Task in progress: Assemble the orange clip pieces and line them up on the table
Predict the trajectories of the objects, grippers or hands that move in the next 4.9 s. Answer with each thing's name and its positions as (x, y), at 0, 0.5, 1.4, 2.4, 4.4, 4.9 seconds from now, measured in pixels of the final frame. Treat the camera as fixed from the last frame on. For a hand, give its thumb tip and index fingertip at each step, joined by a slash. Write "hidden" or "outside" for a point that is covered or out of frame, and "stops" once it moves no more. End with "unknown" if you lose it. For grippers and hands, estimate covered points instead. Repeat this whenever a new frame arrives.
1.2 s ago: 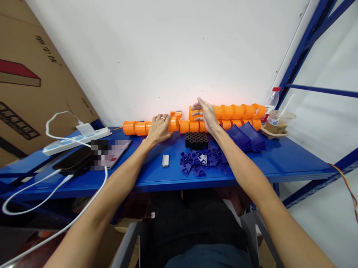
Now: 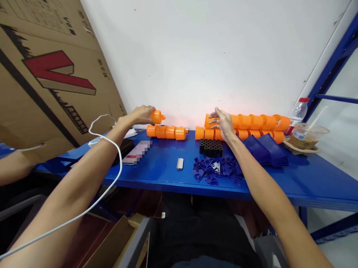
left hand: (155, 124)/(155, 115) (150, 125)/(153, 122) (151, 126)/(151, 110) (206, 129)/(211, 117) unknown
right hand: (212, 102)/(212, 114) (212, 102)/(212, 114) (211, 103)/(212, 113) (235, 103)/(232, 104) (185, 152)/(185, 151) (180, 167)/(180, 166)

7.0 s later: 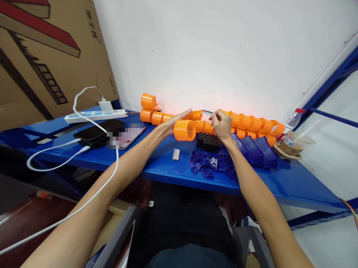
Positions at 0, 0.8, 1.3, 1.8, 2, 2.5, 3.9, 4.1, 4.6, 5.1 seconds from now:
orange plastic clip piece: (186, 128) (184, 130) (185, 129) (186, 128) (185, 123) (195, 115) (159, 101) (160, 102) (159, 103) (159, 105)
small metal blade strip: (208, 112) (204, 113) (201, 113) (198, 110) (189, 105) hidden hidden hidden hidden hidden
right hand: (212, 114)/(211, 120) (206, 113)/(208, 120) (205, 117)/(207, 116) (202, 114)/(207, 116) (196, 128)/(189, 113) (194, 124)/(192, 101) (160, 108)/(162, 97) (161, 108)/(162, 98) (158, 115)/(161, 97) (164, 94)/(164, 102)

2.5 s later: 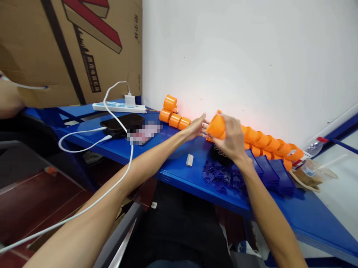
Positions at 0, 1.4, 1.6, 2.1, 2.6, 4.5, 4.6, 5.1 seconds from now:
orange plastic clip piece: (217, 126) (180, 105) (180, 105) (179, 107) stops
orange plastic clip piece: (238, 131) (238, 131) (238, 131) (238, 131) (238, 131) (199, 127) (196, 124) (195, 123)
right hand: (213, 134)/(217, 112) (180, 111)/(183, 101) (180, 111)/(183, 102) (176, 117)/(182, 101) (190, 99)/(188, 107) (197, 134)/(198, 118) (203, 130)/(201, 124) (188, 165)/(189, 163)

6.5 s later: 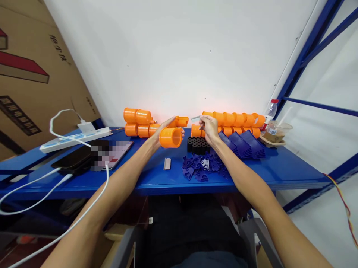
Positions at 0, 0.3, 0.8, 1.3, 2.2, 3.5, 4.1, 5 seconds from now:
orange plastic clip piece: (172, 136) (172, 135) (174, 136) (168, 134) (167, 142) (177, 124) (158, 106) (152, 114)
small metal blade strip: (195, 118) (192, 117) (192, 116) (189, 115) (191, 127) (179, 109) hidden hidden
left hand: (175, 118)/(183, 125) (173, 118)/(182, 125) (175, 116)/(182, 125) (172, 115)/(181, 124) (183, 123)/(185, 137) (170, 111)/(176, 120) (187, 136)/(186, 139) (188, 136)/(188, 139)
right hand: (198, 116)/(201, 119) (195, 117)/(199, 119) (196, 116)/(199, 118) (189, 115)/(195, 118) (190, 137)/(187, 126) (178, 134)/(172, 116) (159, 113)/(160, 102) (155, 118)/(155, 109)

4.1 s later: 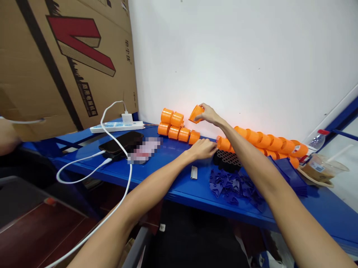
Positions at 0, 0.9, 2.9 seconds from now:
orange plastic clip piece: (196, 114) (188, 119) (188, 122)
right hand: (194, 120)/(197, 110) (187, 124)/(189, 115) (162, 136)/(157, 134)

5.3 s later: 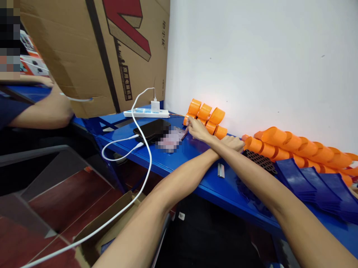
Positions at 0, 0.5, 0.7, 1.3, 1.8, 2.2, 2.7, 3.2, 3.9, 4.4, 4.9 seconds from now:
orange plastic clip piece: (272, 136) (272, 136) (272, 136) (272, 136) (272, 138) (274, 137) (248, 132) (227, 125) (228, 129) (233, 137) (238, 146)
small metal blade strip: hidden hidden hidden hidden hidden hidden hidden hidden (220, 170) (281, 135) (274, 135)

